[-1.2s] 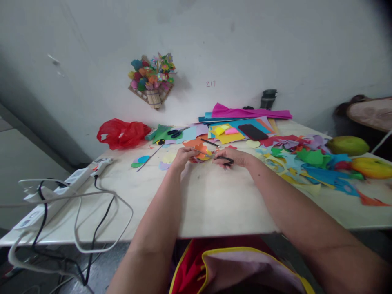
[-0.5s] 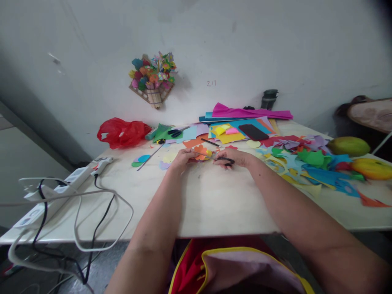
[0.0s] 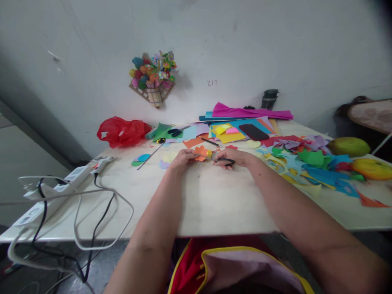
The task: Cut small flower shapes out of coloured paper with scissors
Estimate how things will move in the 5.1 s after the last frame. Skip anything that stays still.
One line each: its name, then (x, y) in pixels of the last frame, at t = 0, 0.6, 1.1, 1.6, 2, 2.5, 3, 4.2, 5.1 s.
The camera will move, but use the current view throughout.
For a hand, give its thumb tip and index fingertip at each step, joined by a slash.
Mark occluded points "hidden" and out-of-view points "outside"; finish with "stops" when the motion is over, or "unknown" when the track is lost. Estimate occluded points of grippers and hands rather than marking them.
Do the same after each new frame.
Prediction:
left hand: (199, 156)/(197, 154) (200, 156)/(196, 155) (199, 156)/(197, 154) (196, 156)/(196, 154) (196, 157)/(195, 155) (198, 155)/(195, 154) (194, 150)/(191, 150) (196, 152)/(192, 153) (196, 152)/(191, 153)

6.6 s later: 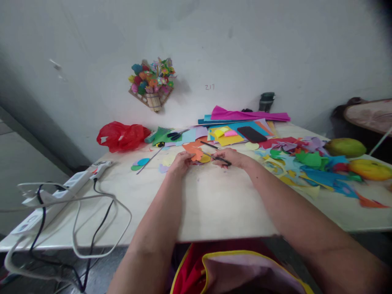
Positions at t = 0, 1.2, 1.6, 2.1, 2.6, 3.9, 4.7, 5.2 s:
right hand: (210, 162)/(211, 163) (203, 164)/(208, 165) (213, 163)/(216, 165) (216, 170)/(215, 169) (216, 171)/(215, 170) (214, 172)/(213, 169) (212, 173)/(214, 170) (217, 160)/(219, 157)

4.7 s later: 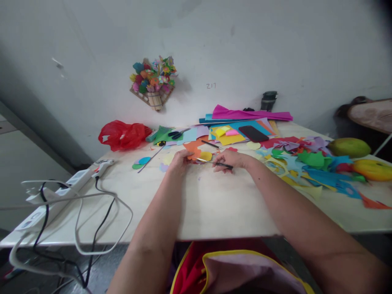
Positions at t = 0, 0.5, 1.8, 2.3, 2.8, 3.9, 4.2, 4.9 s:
black-handled scissors: (217, 164) (221, 152) (219, 156) stops
orange paper flower: (194, 151) (191, 149) (209, 154) (210, 148) (232, 149) (238, 149) stops
yellow paper flower: hidden hidden hidden (211, 158) (206, 151) (203, 151) stops
left hand: (193, 153)/(193, 152) (192, 149)/(188, 150) (210, 151)/(204, 157) (215, 157)/(209, 158) (209, 154)/(207, 154) (208, 153)/(208, 152) (209, 154)/(208, 153) (207, 151)/(206, 151)
right hand: (212, 173)/(215, 169) (218, 159)/(220, 157) (207, 149)/(211, 152) (214, 145)/(214, 152) (239, 142)/(241, 140) (210, 154)/(210, 154) (210, 155)/(211, 155) (214, 151)/(214, 153)

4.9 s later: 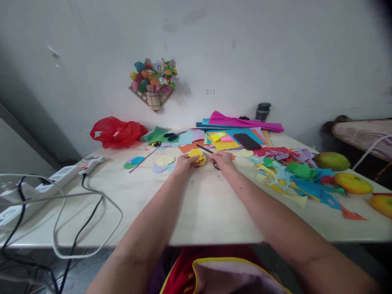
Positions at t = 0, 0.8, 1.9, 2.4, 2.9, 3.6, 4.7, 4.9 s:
black-handled scissors: (214, 163) (213, 159) (215, 155) (214, 153) (211, 153) (211, 154) (211, 163) (211, 163)
yellow paper flower: (196, 154) (193, 153) (193, 153) (201, 159) (202, 160) (200, 161) (192, 154) (192, 154)
left hand: (202, 155)/(201, 155) (198, 156)/(197, 154) (193, 155)/(196, 155) (204, 161)/(203, 161) (205, 162)/(204, 162) (204, 161)/(203, 162) (197, 154)/(196, 154) (197, 155)/(196, 154)
right hand: (209, 156)/(209, 157) (218, 162)/(216, 159) (215, 159)/(214, 157) (205, 156)/(209, 152) (207, 158)/(208, 151) (206, 159)/(207, 151) (201, 161)/(207, 166) (201, 161)/(207, 166)

